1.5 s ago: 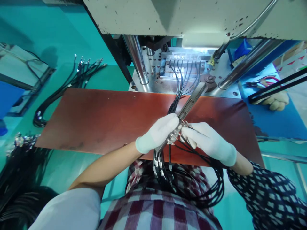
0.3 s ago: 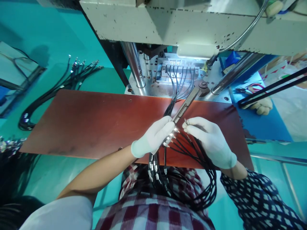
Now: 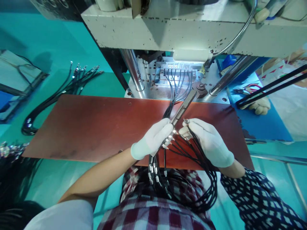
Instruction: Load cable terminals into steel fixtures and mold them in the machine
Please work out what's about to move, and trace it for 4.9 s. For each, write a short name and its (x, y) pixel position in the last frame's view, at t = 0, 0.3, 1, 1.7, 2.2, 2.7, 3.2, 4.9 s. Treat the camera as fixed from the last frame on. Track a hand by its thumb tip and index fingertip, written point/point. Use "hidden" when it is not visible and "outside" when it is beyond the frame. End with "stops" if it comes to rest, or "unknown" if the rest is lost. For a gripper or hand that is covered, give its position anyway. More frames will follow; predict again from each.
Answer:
long steel fixture bar: (178, 116) (178, 117) (181, 122) (181, 125) (181, 126) (181, 126) (181, 126) (182, 128)
black cable bundle with bare metal terminals: (210, 172) (212, 174) (213, 178) (212, 176) (213, 177) (212, 177) (213, 178) (221, 184)
left hand: (172, 125)/(171, 134) (173, 126)/(170, 135) (178, 132)/(169, 137) (177, 130)/(172, 139) (179, 135)/(170, 140) (178, 131)/(171, 140) (178, 132)/(172, 140) (178, 135)/(173, 143)
right hand: (188, 123)/(183, 128) (186, 125)/(185, 132) (179, 131)/(182, 135) (193, 124)/(189, 135) (187, 128)/(195, 141) (188, 129)/(191, 140) (190, 130)/(190, 135) (194, 130)/(194, 137)

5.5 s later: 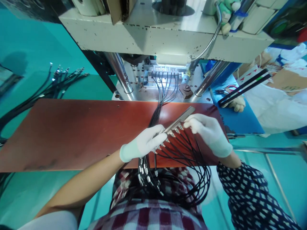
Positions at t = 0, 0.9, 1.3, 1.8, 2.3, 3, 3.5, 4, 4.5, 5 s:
black cable bundle with bare metal terminals: (204, 178) (206, 175) (204, 175) (205, 176) (204, 175) (202, 173) (199, 174) (195, 176) (189, 183) (187, 185)
right hand: (187, 121)/(185, 127) (186, 125)/(186, 131) (185, 127)/(182, 124) (187, 122)/(186, 130) (182, 124)/(186, 131) (187, 126)/(186, 127) (185, 127)/(187, 133) (178, 135)/(179, 133) (171, 141)/(173, 139) (170, 140)/(171, 139)

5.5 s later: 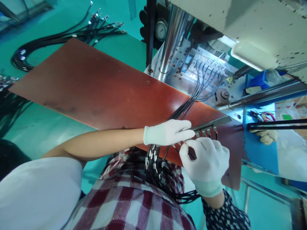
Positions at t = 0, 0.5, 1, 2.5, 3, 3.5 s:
black cable bundle with bare metal terminals: (192, 195) (189, 195) (186, 196) (207, 149) stops
black cable bundle with molded ends: (180, 111) (180, 111) (180, 111) (167, 119) (167, 121) (156, 122)
left hand: (197, 134)/(183, 135) (196, 133)/(183, 135) (196, 132)/(183, 135) (211, 85)/(209, 94) (211, 87)/(209, 92) (182, 122)/(174, 136)
right hand: (188, 141)/(187, 146) (183, 144)/(184, 147) (178, 146)/(179, 150) unknown

